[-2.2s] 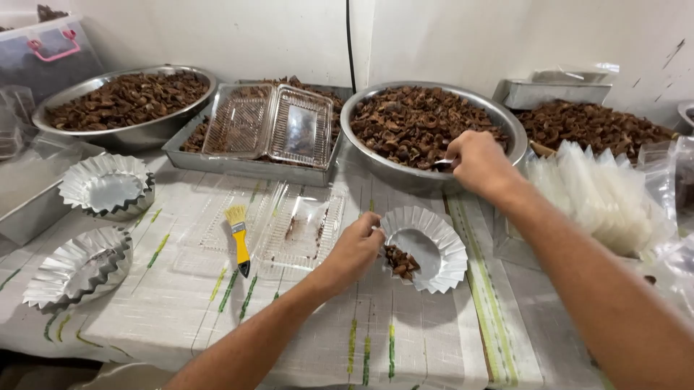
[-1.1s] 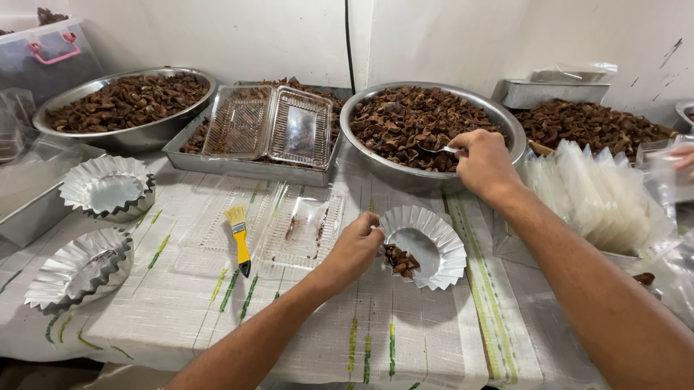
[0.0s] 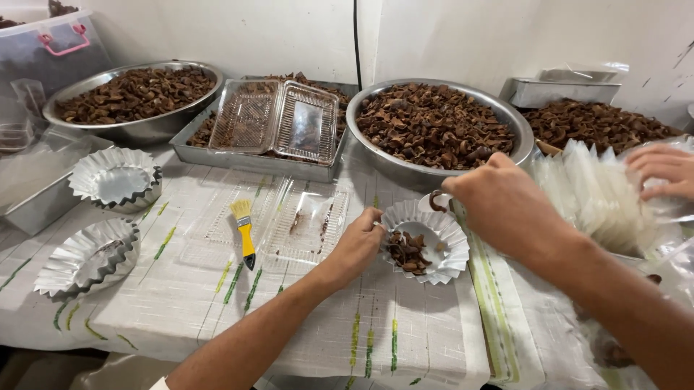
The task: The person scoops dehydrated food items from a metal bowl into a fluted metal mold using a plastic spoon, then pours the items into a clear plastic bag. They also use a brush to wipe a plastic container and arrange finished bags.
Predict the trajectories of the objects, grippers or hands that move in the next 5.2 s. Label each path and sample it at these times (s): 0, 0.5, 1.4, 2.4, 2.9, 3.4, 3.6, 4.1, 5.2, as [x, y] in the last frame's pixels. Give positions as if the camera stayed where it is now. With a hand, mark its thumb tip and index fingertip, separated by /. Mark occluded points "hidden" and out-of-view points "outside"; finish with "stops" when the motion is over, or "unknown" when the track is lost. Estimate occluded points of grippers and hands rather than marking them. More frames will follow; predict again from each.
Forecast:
white plastic spoon: [445, 196] [435, 209] [468, 163] [445, 164] [441, 164] [435, 164] [434, 162] [434, 159] [447, 159]
right hand: [469, 197]/[448, 195] [452, 207]/[446, 210] [489, 154]/[477, 157] [459, 161]/[439, 164] [451, 163]/[434, 160] [445, 163]/[429, 156] [444, 162]/[430, 155] [444, 161]/[430, 155] [469, 162]/[450, 153]

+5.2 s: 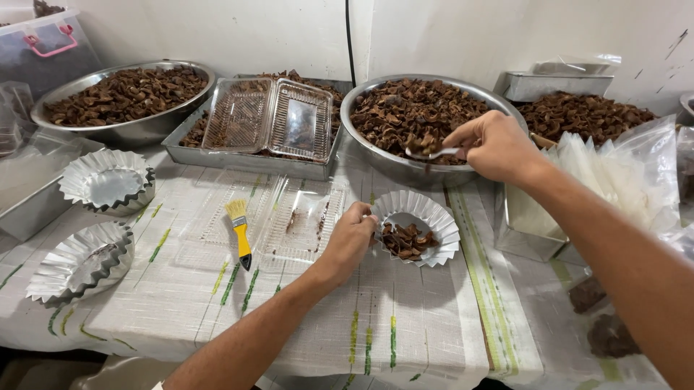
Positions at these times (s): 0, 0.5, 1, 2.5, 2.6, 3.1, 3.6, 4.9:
white plastic spoon: [440, 153] [430, 197] [448, 151] [425, 145] [425, 144] [421, 141] [436, 134] [409, 146]
right hand: [462, 156]/[443, 147] [466, 192]/[446, 203] [463, 142]/[456, 149] [437, 148]/[425, 144] [436, 148]/[425, 142] [432, 145]/[421, 137] [452, 142]/[437, 133] [429, 140]/[426, 151]

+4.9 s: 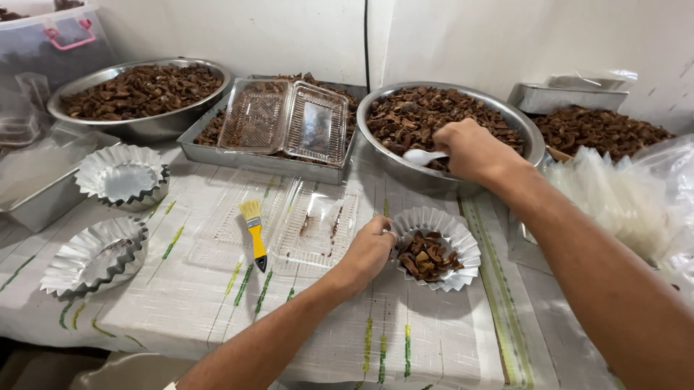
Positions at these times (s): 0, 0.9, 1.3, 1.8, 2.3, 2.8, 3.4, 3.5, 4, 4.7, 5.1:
fluted metal mold: [433, 249] [435, 249] [436, 248] [435, 249] [433, 247] [433, 245] [420, 217] [421, 216] [421, 219] [436, 238] [440, 253]
white plastic spoon: [429, 156] [427, 157] [430, 154] [424, 150] [427, 144] [425, 150] [426, 155] [428, 156] [425, 151] [455, 207] [464, 264]
left hand: [395, 235]/[401, 229] [396, 237]/[403, 232] [396, 235]/[401, 231] [395, 237]/[401, 232] [393, 235]/[402, 232] [391, 233]/[401, 230] [375, 217]/[386, 210] [374, 218]/[384, 210] [374, 218]/[384, 210] [390, 229]/[401, 223] [397, 232]/[408, 233]
right hand: [450, 151]/[447, 162] [444, 154]/[430, 158] [444, 153]/[433, 155] [436, 152]/[429, 151] [445, 152]/[436, 144] [437, 153]/[425, 152] [438, 161]/[428, 154] [441, 162]/[431, 155] [439, 158]/[432, 150] [488, 205]/[458, 202] [517, 261]/[487, 275]

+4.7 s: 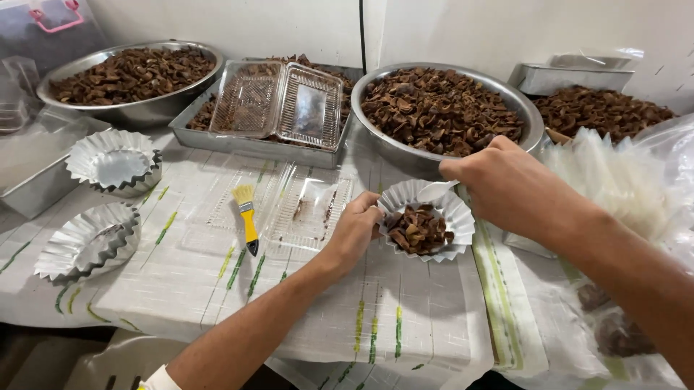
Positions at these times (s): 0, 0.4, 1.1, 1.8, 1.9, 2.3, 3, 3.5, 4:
fluted metal mold: [425, 220] [428, 235] [432, 259] [430, 276] stops
white plastic spoon: [442, 187] [449, 244] [462, 261] [486, 296] [478, 291] [469, 288] [465, 284] [459, 283] [459, 283]
clear plastic zip bag: hidden hidden hidden hidden hidden hidden [557, 172] [497, 164] [467, 383]
left hand: [379, 212]/[391, 205] [386, 214]/[398, 216] [392, 238]/[396, 239] [433, 225]/[430, 206] [459, 201]/[465, 203] [597, 191]/[546, 177] [554, 172]/[550, 185] [430, 183]/[421, 198] [399, 372]/[378, 379]
right hand: [476, 185]/[446, 183] [503, 241]/[474, 256] [507, 300]/[486, 283] [497, 314]/[494, 311] [488, 313]/[485, 307] [491, 311]/[479, 298] [487, 310]/[472, 292] [511, 320]/[511, 294] outside/[474, 335]

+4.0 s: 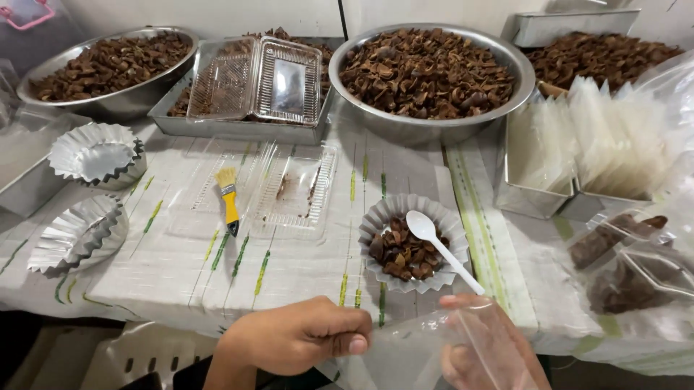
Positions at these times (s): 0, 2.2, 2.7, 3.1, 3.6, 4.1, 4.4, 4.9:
fluted metal mold: [413, 243] [413, 243] [413, 243] [413, 243] [416, 242] [399, 236] stops
white plastic spoon: [442, 249] [442, 249] [442, 249] [442, 249] [448, 241] [432, 240] [428, 236] [426, 227]
clear plastic zip bag: [434, 349] [335, 226] [323, 208] [310, 193] [313, 215] [336, 240] [344, 241] [353, 247]
left hand: [364, 342]/[346, 350] [354, 259]/[342, 201] [341, 225]/[348, 192] [325, 224]/[338, 168] [339, 253]/[326, 184] [355, 273]/[334, 212] [368, 272]/[339, 215] [372, 281]/[340, 215]

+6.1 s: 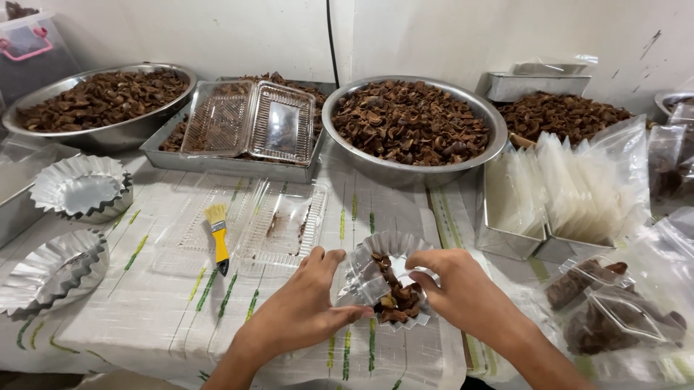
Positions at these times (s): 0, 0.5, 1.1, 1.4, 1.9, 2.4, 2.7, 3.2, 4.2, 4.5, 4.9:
white plastic spoon: [412, 276] [419, 262] [387, 255] [437, 260] [412, 287] [409, 287] [413, 282] [425, 266] [429, 246] [411, 253] [406, 271]
clear plastic zip bag: [354, 283] [335, 278] [336, 285] [347, 287] [348, 283] [352, 275] [358, 271] [333, 277] [344, 271] [340, 269] [340, 267]
left hand: [370, 318]/[349, 260] [353, 306]/[326, 255] [361, 319]/[331, 264] [364, 320]/[330, 259] [365, 318]/[334, 263] [369, 304]/[330, 248] [376, 301]/[340, 246] [349, 305]/[319, 257] [359, 303]/[320, 249] [358, 297]/[315, 249] [362, 299]/[321, 250]
right hand: [412, 278]/[404, 274] [432, 271]/[420, 261] [411, 262]/[408, 268] [468, 263]/[456, 277] [426, 291]/[419, 291] [421, 288]/[411, 290] [424, 287]/[412, 286] [440, 273]/[427, 269] [459, 255]/[437, 249] [448, 258]/[411, 248] [422, 277]/[406, 273]

